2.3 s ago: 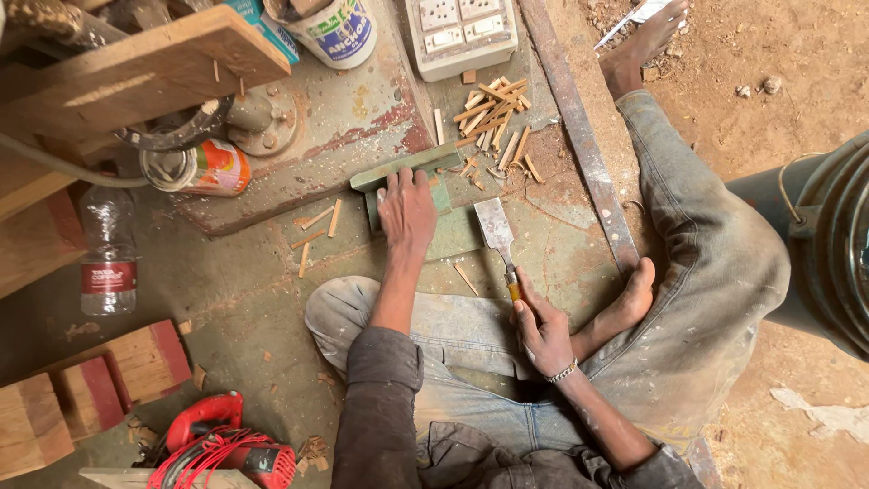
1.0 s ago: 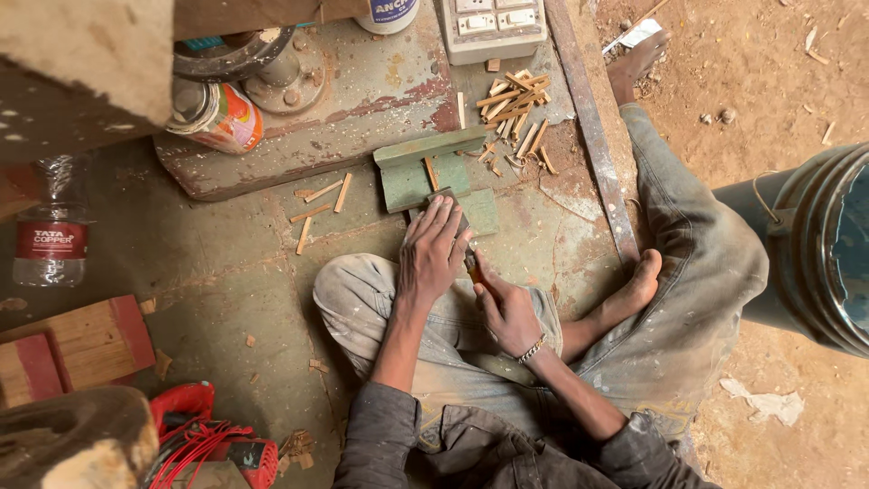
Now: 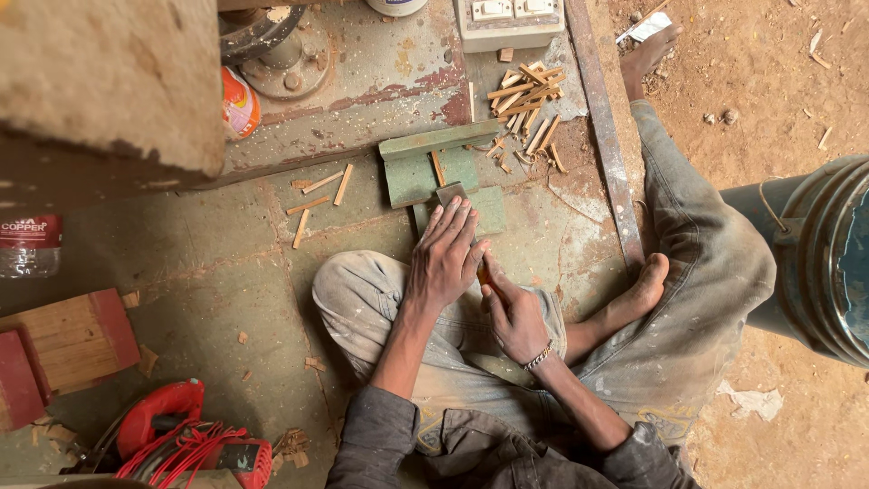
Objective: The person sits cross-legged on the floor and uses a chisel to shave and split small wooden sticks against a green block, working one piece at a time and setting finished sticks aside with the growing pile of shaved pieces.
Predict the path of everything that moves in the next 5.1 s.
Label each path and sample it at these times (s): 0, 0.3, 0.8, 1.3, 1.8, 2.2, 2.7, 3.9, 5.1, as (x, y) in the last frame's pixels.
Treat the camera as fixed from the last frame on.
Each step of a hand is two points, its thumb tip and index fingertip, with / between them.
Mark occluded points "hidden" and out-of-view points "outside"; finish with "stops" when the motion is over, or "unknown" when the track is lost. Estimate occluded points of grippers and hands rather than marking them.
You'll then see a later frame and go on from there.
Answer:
wide chisel with orange handle: (475, 251) (474, 249) (470, 251) (462, 216) (473, 251) (470, 248) (451, 217) (453, 211) (470, 247)
left hand: (485, 240)/(472, 209) (484, 238)/(471, 207) (478, 233)/(472, 206) (479, 196)/(464, 166) (482, 240)/(465, 204) (475, 237)/(463, 200) (459, 188)/(447, 157) (457, 190)/(456, 162) (418, 168)/(420, 166)
right hand: (488, 289)/(489, 248) (485, 290)/(485, 251) (480, 290)/(479, 252) (468, 245)/(469, 223) (482, 284)/(481, 254) (476, 281)/(474, 263) (449, 233)/(448, 209) (452, 230)/(457, 200) (482, 282)/(483, 246)

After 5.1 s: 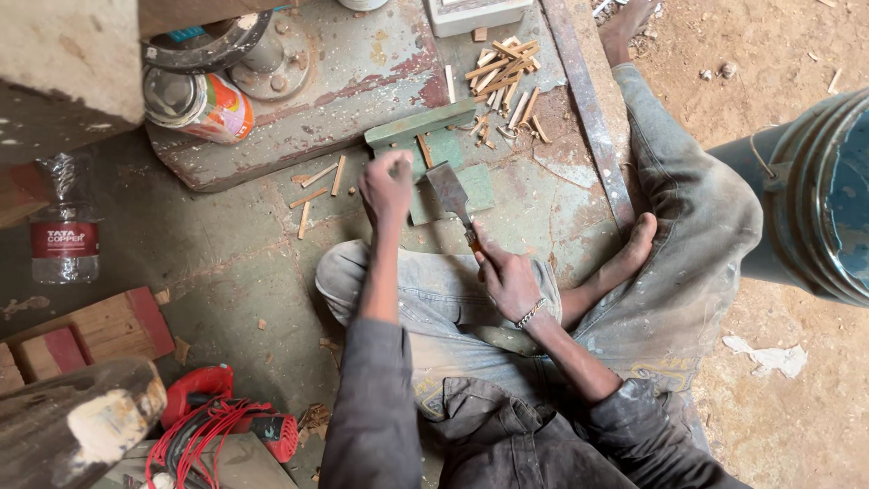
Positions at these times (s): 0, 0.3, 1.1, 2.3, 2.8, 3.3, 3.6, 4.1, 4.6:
wide chisel with orange handle: (466, 224) (471, 225) (455, 201) (491, 204) (474, 217) (478, 212) (458, 198) (473, 208) (466, 207)
left hand: (411, 154)/(414, 152) (473, 212)/(464, 187) (462, 185)/(457, 159) (435, 152)/(420, 147) (439, 181)/(436, 169) (469, 204)/(459, 181) (461, 179)/(440, 156) (471, 191)/(458, 170) (464, 189)/(458, 166)
right hand: (480, 257)/(478, 222) (483, 250)/(478, 228) (458, 221)/(454, 207) (502, 236)/(501, 204) (488, 250)/(482, 214) (495, 245)/(484, 215) (469, 224)/(464, 208) (486, 236)/(477, 203) (484, 239)/(473, 203)

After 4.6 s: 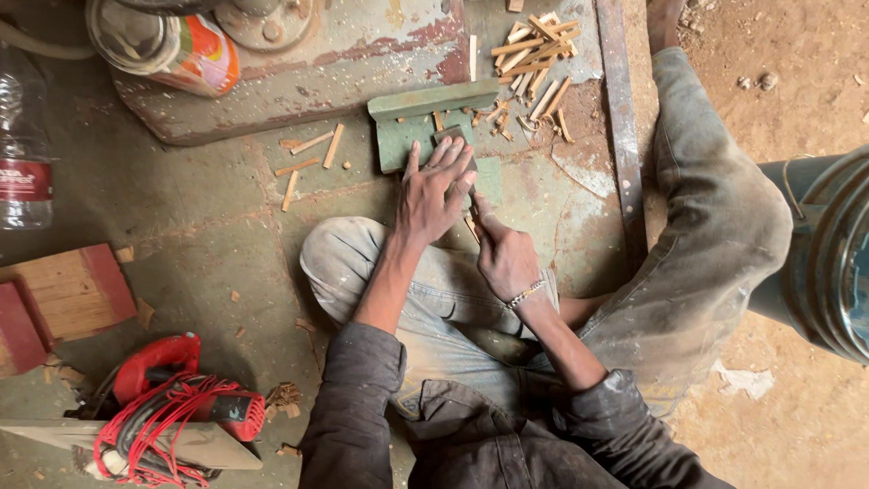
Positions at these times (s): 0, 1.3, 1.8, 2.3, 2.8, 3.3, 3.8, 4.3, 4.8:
wide chisel with orange handle: (470, 196) (485, 198) (458, 194) (439, 190) (495, 186) (487, 181) (518, 174) (501, 184) (504, 185)
small wooden stick: (437, 122) (422, 132) (423, 119) (423, 119) (423, 119) (423, 143) (471, 202) (467, 227) (479, 252)
left hand: (470, 176)/(467, 148) (414, 110)/(406, 113) (455, 177)/(454, 152) (447, 155)/(444, 130) (414, 125)/(410, 112) (422, 141)/(423, 137) (466, 201)/(459, 175) (472, 230)/(451, 203) (482, 250)/(474, 244)
right hand: (485, 233)/(479, 193) (492, 234)/(493, 198) (464, 227)/(460, 191) (439, 210)/(440, 184) (503, 212)/(500, 179) (478, 221)/(491, 187) (477, 234)/(503, 192) (481, 238)/(489, 199) (484, 239)/(489, 204)

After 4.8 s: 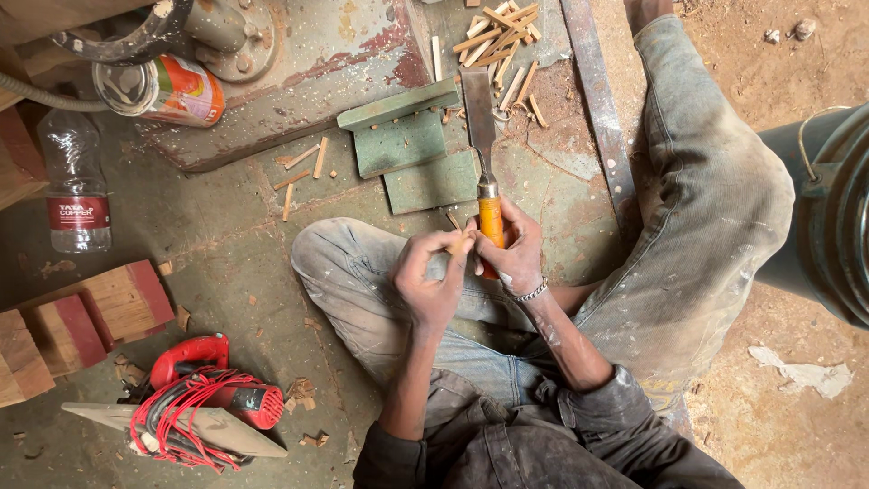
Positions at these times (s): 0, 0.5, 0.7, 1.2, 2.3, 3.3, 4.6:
wide chisel with orange handle: (487, 177) (481, 179) (485, 177) (486, 177) (536, 168) (597, 159) (462, 207)
small wooden stick: (459, 244) (402, 244) (403, 246) (406, 250) (261, 160) stops
small wooden stick: (512, 88) (512, 88) (512, 88) (512, 88) (512, 88) (409, 138) (416, 126)
left hand: (464, 242)/(453, 237) (395, 249)/(397, 220) (396, 247)/(400, 222) (396, 250)/(401, 222) (286, 218)/(272, 201) (396, 144)/(391, 132) (438, 205)/(453, 165)
right hand: (472, 232)/(475, 197) (464, 232)/(473, 199) (466, 230)/(477, 194) (468, 228)/(479, 191) (504, 207)/(521, 187) (551, 185)/(568, 166) (470, 247)/(468, 207)

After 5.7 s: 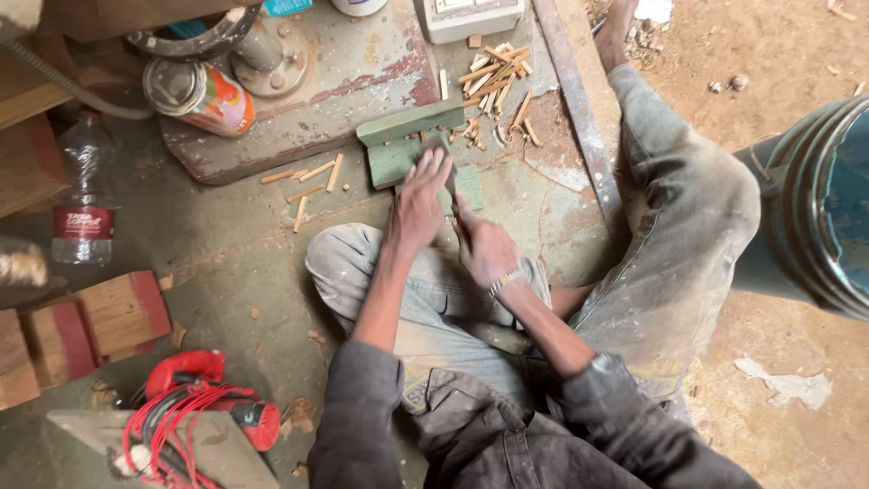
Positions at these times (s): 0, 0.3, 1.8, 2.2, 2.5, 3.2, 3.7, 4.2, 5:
wide chisel with orange handle: (454, 198) (457, 214) (481, 213) (470, 230) (470, 229) (465, 215) (452, 190) (478, 218) (479, 207)
small wooden stick: (425, 147) (425, 147) (428, 155) (432, 148) (432, 148) (432, 148) (432, 148) (432, 148) (422, 190)
left hand: (429, 196)/(447, 155) (429, 215)/(451, 173) (422, 163)/(424, 170) (468, 209)/(464, 188) (471, 210)/(468, 187) (465, 188)/(466, 167) (434, 164)/(435, 145) (443, 190)/(444, 173) (416, 192)/(428, 190)
right hand: (456, 225)/(456, 193) (462, 239)/(461, 206) (486, 249)/(489, 209) (478, 256)/(473, 225) (480, 261)/(474, 225) (473, 241)/(471, 208) (452, 213)/(456, 183) (488, 252)/(485, 214) (489, 245)/(490, 211)

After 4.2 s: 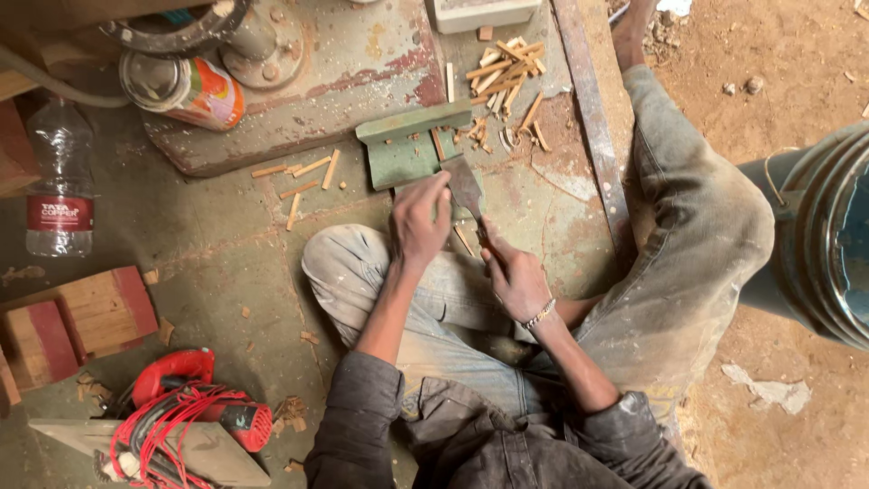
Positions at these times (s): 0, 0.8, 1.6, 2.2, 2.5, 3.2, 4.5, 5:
wide chisel with orange handle: (479, 220) (481, 208) (487, 210) (488, 207) (487, 204) (463, 219) (493, 206) (499, 208)
small wooden stick: (437, 145) (423, 192) (421, 228) (370, 234) hidden hidden hidden hidden
small wooden stick: (530, 111) (530, 111) (530, 111) (530, 111) (530, 111) hidden (439, 149) (435, 184)
left hand: (444, 189)/(446, 170) (417, 191)/(429, 190) (419, 241)/(415, 221) (382, 226)/(376, 214) (339, 173)/(317, 149) (513, 102)/(512, 95) (429, 166)/(421, 166) (423, 191)/(416, 181)
right hand: (488, 256)/(487, 216) (489, 248)/(492, 213) (490, 245)/(496, 208) (491, 245)/(497, 208) (488, 244)/(495, 206) (469, 260)/(470, 224) (489, 242)/(503, 202) (495, 241)/(509, 202)

